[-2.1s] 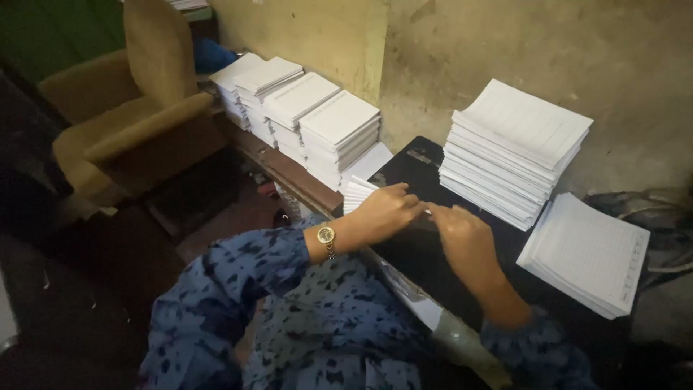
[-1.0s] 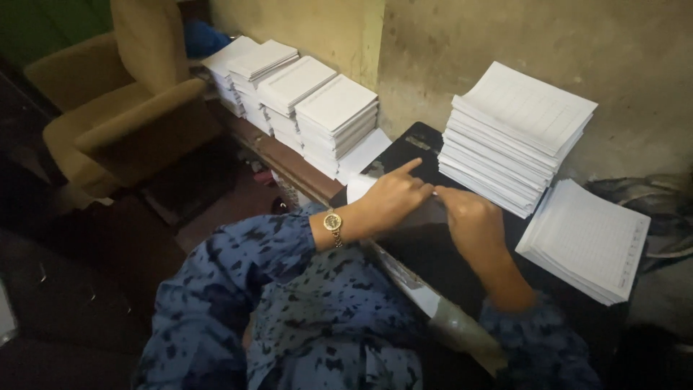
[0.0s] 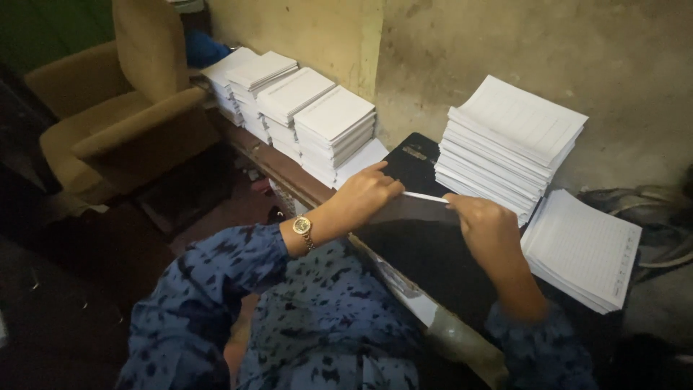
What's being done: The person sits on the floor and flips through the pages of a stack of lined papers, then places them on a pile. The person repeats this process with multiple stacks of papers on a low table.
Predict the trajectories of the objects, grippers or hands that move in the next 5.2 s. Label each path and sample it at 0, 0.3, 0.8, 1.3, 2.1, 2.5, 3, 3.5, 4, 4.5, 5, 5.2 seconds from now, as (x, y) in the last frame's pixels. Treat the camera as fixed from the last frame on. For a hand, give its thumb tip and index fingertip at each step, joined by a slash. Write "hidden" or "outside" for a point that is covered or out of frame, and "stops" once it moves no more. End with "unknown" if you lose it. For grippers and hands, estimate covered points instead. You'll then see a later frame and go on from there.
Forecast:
bundle of lined paper sheets: (418, 210) (417, 212) (409, 208) (419, 213) (439, 200) (439, 203) (436, 202) (412, 274) (471, 177) (523, 115) (512, 119) (512, 119)
left hand: (394, 193)/(399, 192) (383, 189)/(389, 191) (376, 185)/(380, 186) (378, 193)/(380, 194) (403, 203)/(400, 198) (405, 209)/(395, 192) (400, 210)/(397, 198) (392, 256)/(396, 247) (359, 225)/(384, 218) (418, 248)/(419, 232) (419, 250)/(420, 235) (421, 253)/(422, 238)
right hand: (449, 200)/(449, 203) (455, 198)/(449, 199) (457, 197)/(452, 195) (452, 200)/(443, 200) (451, 218)/(456, 224) (460, 220)/(465, 207) (455, 222)/(464, 210) (449, 254)/(441, 239) (530, 191)/(528, 175) (559, 143)/(567, 141) (577, 195)/(604, 187) (522, 289)/(561, 260)

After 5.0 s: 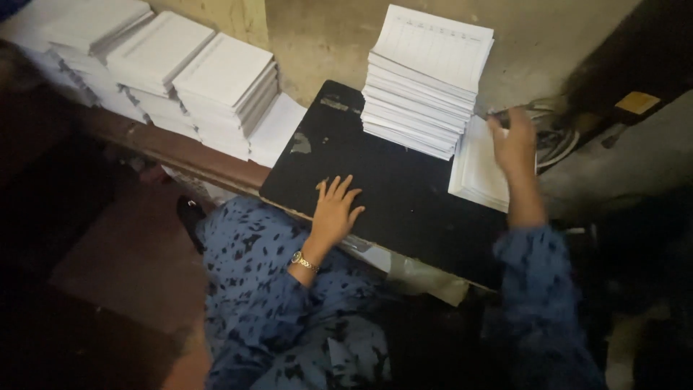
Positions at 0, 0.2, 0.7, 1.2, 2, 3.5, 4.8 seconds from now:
bundle of lined paper sheets: (482, 160) (482, 160) (475, 196) (400, 263) (357, 197) stops
left hand: (363, 206)/(359, 190) (366, 209)/(363, 192) (365, 205)/(361, 190) (361, 265)/(371, 250) (332, 216)/(324, 207) (365, 241)/(366, 234) (361, 235)/(354, 224)
right hand: (490, 117)/(508, 104) (457, 214)/(483, 179) (484, 235)/(472, 223) (445, 241)/(425, 232) (392, 203)/(394, 180) (387, 192)/(374, 196) (392, 186)/(374, 191)

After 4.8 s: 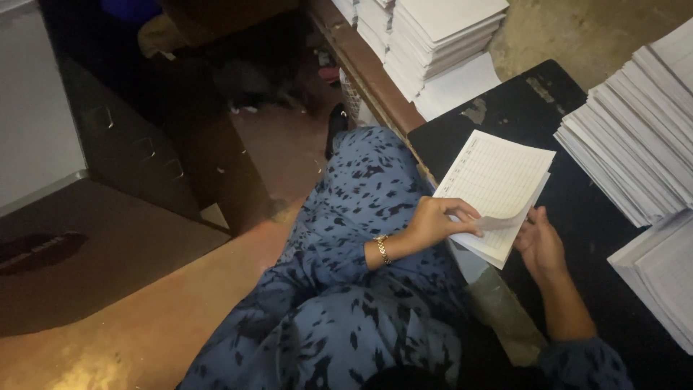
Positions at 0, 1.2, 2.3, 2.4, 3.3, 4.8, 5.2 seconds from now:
bundle of lined paper sheets: (493, 193) (493, 198) (629, 192) (618, 192) (509, 189) (516, 186) (502, 190)
left hand: (479, 231)/(480, 216) (450, 196)/(454, 182) (472, 239)/(473, 191) (474, 230)/(474, 189) (479, 234)/(486, 229) (470, 216)/(472, 207) (457, 218)/(463, 201)
right hand: (544, 208)/(516, 201) (504, 220)/(517, 202) (644, 238)/(659, 196) (625, 236)/(636, 197) (545, 208)/(528, 193) (526, 221)/(534, 199) (530, 220)/(534, 199)

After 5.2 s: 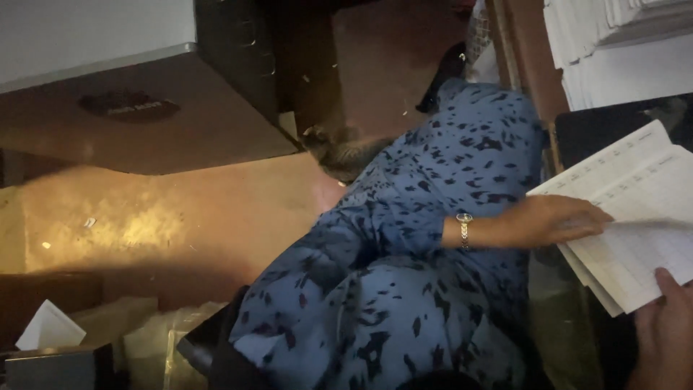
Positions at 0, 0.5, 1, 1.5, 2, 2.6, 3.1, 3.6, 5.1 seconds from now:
bundle of lined paper sheets: (644, 222) outside outside (683, 227) (670, 235) (684, 232) (679, 236) (674, 232) (675, 228)
left hand: (566, 232)/(588, 217) (566, 207)/(591, 193) (561, 229)/(598, 209) (591, 273)/(624, 250) (589, 267)/(616, 254) (596, 259)/(622, 253) (614, 240)/(620, 236) (614, 266)/(619, 254) (605, 267)/(616, 254)
right hand: (657, 268)/(677, 245) outside outside (675, 269)/outside (673, 266)/outside outside outside/(683, 243) (676, 265)/(678, 240) (658, 263)/(676, 238)

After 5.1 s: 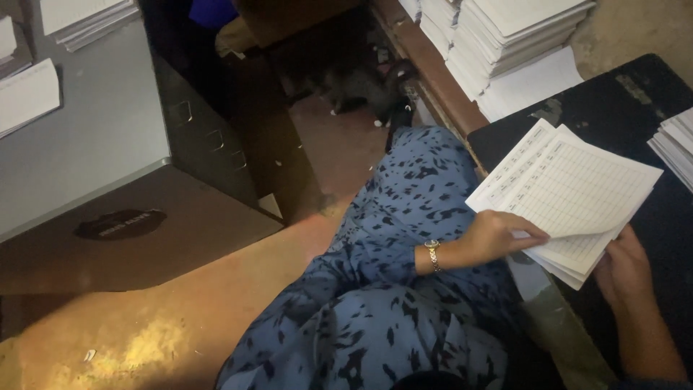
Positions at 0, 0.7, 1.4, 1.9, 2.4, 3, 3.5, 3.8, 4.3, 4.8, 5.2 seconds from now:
bundle of lined paper sheets: (585, 200) (584, 202) (586, 210) (637, 200) (623, 201) (587, 207) (588, 207) (587, 206) (596, 208) stops
left hand: (543, 248)/(546, 235) (534, 224)/(535, 206) (514, 209)/(527, 193) (505, 199)/(524, 187) (516, 232)/(540, 205) (533, 260)/(551, 233) (533, 254)/(548, 242) (528, 250)/(548, 240) (510, 220)/(525, 192) (497, 193)/(485, 211) (503, 188)/(500, 191)
right hand: (593, 234)/(599, 209) (592, 236)/(600, 209) (593, 236)/(606, 211) (666, 243)/(664, 214) (643, 245)/(655, 198) (604, 237)/(612, 207) (603, 236)/(609, 211) (625, 229)/(612, 206) (604, 237)/(616, 209) (615, 234)/(622, 207) (623, 231)/(625, 205)

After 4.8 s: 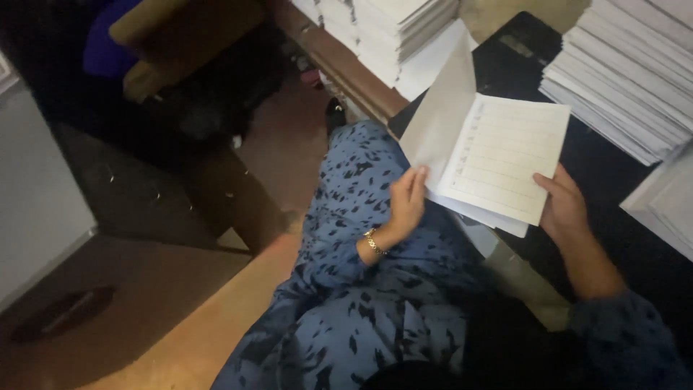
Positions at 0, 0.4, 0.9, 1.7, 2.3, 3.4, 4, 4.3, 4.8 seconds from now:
bundle of lined paper sheets: (505, 158) (506, 157) (542, 148) (501, 162) (501, 165) (559, 140) (499, 165) stops
left hand: (423, 171)/(419, 190) (426, 165)/(424, 168) (438, 176)/(449, 157) (472, 222)/(480, 195) (473, 217)/(477, 197) (428, 186)/(450, 170) (476, 223)/(480, 186) (470, 222)/(476, 201) (469, 205)/(475, 197)
right hand: (533, 178)/(533, 152) (536, 174)/(533, 150) (576, 171)/(581, 142) (528, 178)/(528, 157) (544, 168)/(526, 160) (585, 172)/(590, 141) (519, 182)/(523, 158) (523, 180)/(526, 161) (547, 169)/(524, 158)

